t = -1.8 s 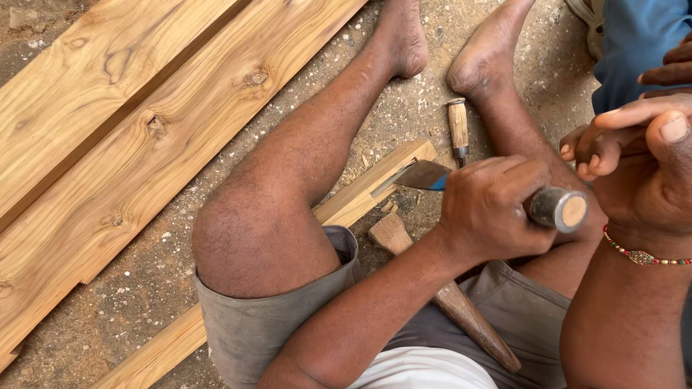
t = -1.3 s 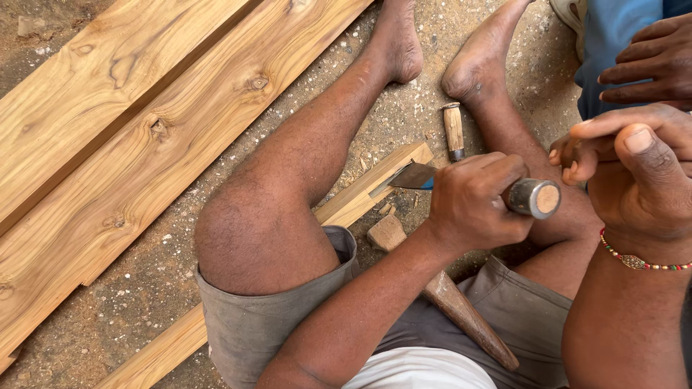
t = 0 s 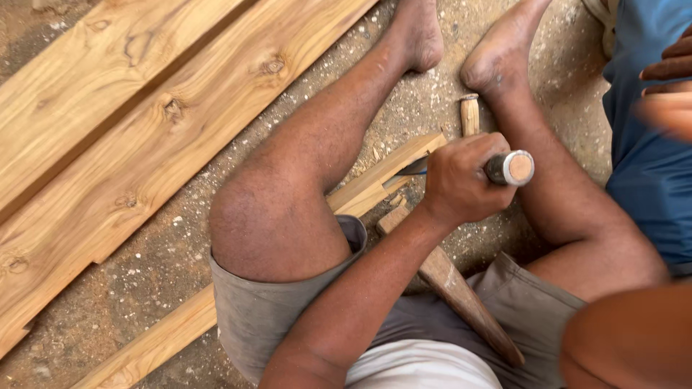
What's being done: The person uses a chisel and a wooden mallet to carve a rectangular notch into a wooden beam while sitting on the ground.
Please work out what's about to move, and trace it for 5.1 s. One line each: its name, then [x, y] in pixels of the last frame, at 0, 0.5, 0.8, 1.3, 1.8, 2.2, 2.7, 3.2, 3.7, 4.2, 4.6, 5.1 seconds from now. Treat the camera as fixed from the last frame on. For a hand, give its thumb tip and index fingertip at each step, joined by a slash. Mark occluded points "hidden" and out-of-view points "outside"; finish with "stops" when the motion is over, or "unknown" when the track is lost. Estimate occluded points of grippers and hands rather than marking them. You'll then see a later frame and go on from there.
wide chisel with blue neck and brown handle: [463, 169] [465, 175] [532, 155] [447, 182] stops
narrow chisel with pale wooden handle: [470, 132] [470, 132] [470, 132] [470, 132] [525, 148] [670, 151] [583, 119] [554, 106] [570, 118] hidden hidden hidden
left hand: [514, 163]/[499, 160] [512, 146]/[497, 145] [535, 135]/[514, 146] [469, 115]/[452, 85] [461, 121]/[453, 107] [504, 134]/[480, 109] [538, 123]/[511, 99] [520, 106]/[493, 86] [527, 117]/[510, 96] [489, 145]/[483, 111] [501, 143]/[497, 115] [500, 143]/[495, 113]
right hand: [440, 122]/[437, 109] [544, 135]/[529, 119] [476, 202]/[492, 161] [429, 202]/[441, 182] [455, 169]/[459, 166] [452, 175]/[451, 163] [487, 178]/[480, 163] [497, 174]/[491, 160] outside/[678, 49] [437, 99]/[455, 93] [443, 128]/[450, 119] [457, 136]/[459, 112]

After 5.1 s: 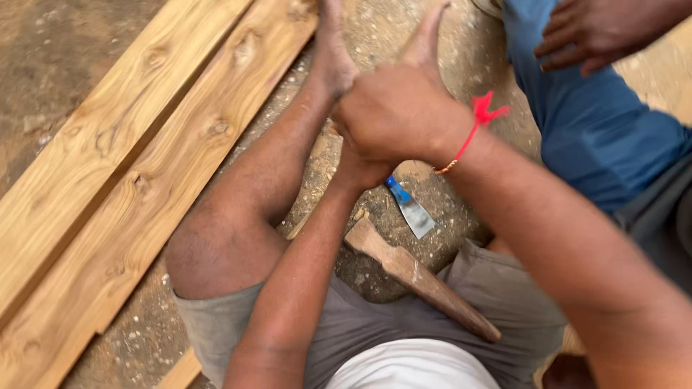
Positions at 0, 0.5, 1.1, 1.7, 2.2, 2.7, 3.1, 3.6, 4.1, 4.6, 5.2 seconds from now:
wide chisel with blue neck and brown handle: [398, 191] [398, 191] [398, 191] [398, 191] [398, 191] [398, 191] [398, 191] [398, 191] [398, 191] [409, 166] [449, 166]
narrow chisel with pale wooden handle: hidden hidden hidden hidden hidden hidden [393, 131] [420, 116] [383, 143] [377, 150] [377, 150]
left hand: [421, 142]/[411, 119] [423, 143]/[413, 122] [423, 141]/[414, 120] [414, 157]/[406, 139] [415, 162]/[405, 130] [422, 163]/[413, 141] [427, 136]/[416, 103] [400, 163]/[368, 127] [332, 202]/[328, 186] [340, 207]/[333, 190] [349, 206]/[338, 189]
right hand: [361, 145]/[359, 126] [367, 113]/[371, 115] [372, 98]/[376, 95] [353, 121]/[358, 122] [346, 131]/[360, 127] [356, 140]/[361, 132] [423, 106]/[407, 84] [420, 158]/[420, 153] [391, 171]/[394, 157] [402, 173]/[410, 163] [421, 163]/[429, 150]

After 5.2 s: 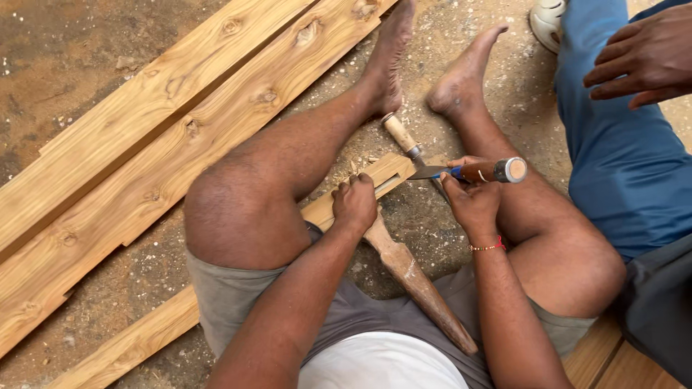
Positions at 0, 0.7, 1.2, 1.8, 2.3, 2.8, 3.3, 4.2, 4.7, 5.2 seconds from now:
wide chisel with blue neck and brown handle: [465, 172] [476, 194] [475, 197] [423, 184] [370, 157] [372, 167] [367, 163] [373, 169] [383, 171] [369, 168]
wooden beam with rectangular slot: [321, 211] [312, 208] [308, 208] [313, 197] stops
left hand: [367, 202]/[362, 183] [353, 211]/[346, 184] [345, 208]/[339, 189] [387, 209]/[377, 160] [486, 167]/[463, 164] [474, 178]/[459, 171] [476, 183]/[465, 169] [474, 180]/[459, 170] [477, 180]/[463, 176] [463, 183]/[448, 168]
right hand: [445, 174]/[456, 163] [458, 203]/[476, 191] [443, 204]/[458, 193] [417, 202]/[428, 188] [481, 196]/[483, 178] [393, 165]/[389, 153] [400, 158]/[401, 149] [414, 168]/[409, 158] [396, 163]/[402, 158] [383, 159]/[386, 153]

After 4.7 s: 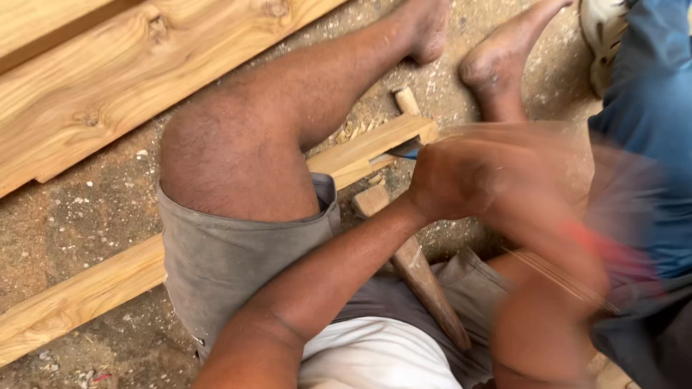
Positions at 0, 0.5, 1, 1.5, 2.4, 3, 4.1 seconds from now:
wide chisel with blue neck and brown handle: [446, 164] [441, 159] [450, 163] [458, 170] [433, 152] [438, 156] [444, 150]
left hand: [507, 179]/[492, 170] [495, 180]/[484, 160] [496, 181]/[490, 161] [513, 198]/[506, 163] [495, 184]/[474, 167] [501, 184]/[481, 165] [480, 167]/[469, 152]
right hand: [443, 148]/[445, 140] [438, 144]/[438, 134] [458, 138]/[449, 129] [457, 154]/[453, 145] [440, 139]/[447, 142] [440, 142]/[450, 144] [436, 133]/[442, 129]

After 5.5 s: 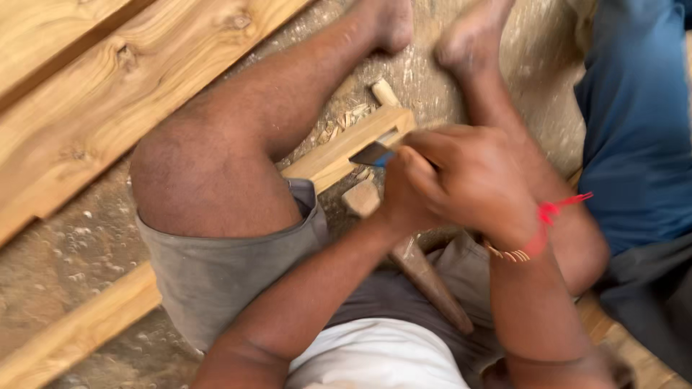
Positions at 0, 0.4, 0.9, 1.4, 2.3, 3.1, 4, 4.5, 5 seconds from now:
wide chisel with blue neck and brown handle: [409, 168] [399, 158] [411, 171] [407, 166] [393, 160] [477, 195] [447, 139] [436, 133] [423, 137]
wooden beam with rectangular slot: [308, 173] [308, 173] [308, 173] [308, 173] [308, 173] [308, 173] [247, 173] [226, 165] [230, 172]
left hand: [469, 192]/[439, 178] [447, 173]/[447, 154] [450, 178]/[446, 165] [447, 176]/[444, 164] [440, 180]/[439, 162] [516, 205]/[502, 193] [301, 145]/[289, 116] [298, 166]/[271, 99] [293, 176]/[275, 102]
right hand: [408, 153]/[409, 143] [390, 158]/[401, 161] [393, 159]/[405, 160] [394, 162]/[402, 160] [380, 150]/[391, 149] [463, 179]/[436, 159] [420, 134]/[429, 124] [411, 134]/[424, 118] [402, 141]/[413, 126]

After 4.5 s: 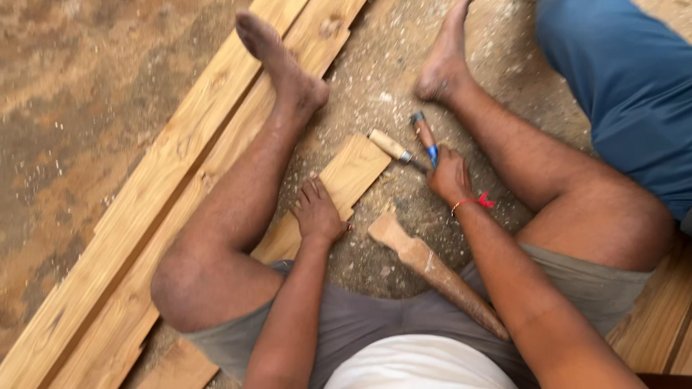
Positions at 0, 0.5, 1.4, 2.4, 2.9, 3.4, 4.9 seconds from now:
wooden beam with rectangular slot: [287, 236] [289, 240] [302, 237] [311, 244] [319, 242] [328, 231] [333, 230]
left hand: [345, 222]/[310, 177] [341, 231]/[313, 178] [328, 225]/[318, 184] [338, 224]/[340, 206] [356, 219]/[352, 200] [370, 202]/[364, 186] [373, 202]/[369, 184]
right hand: [429, 165]/[436, 147] [425, 173]/[431, 157] [369, 169]/[375, 165] [391, 172]/[378, 163] [402, 175]/[385, 153] [397, 164]/[410, 154] [447, 136]/[445, 139]

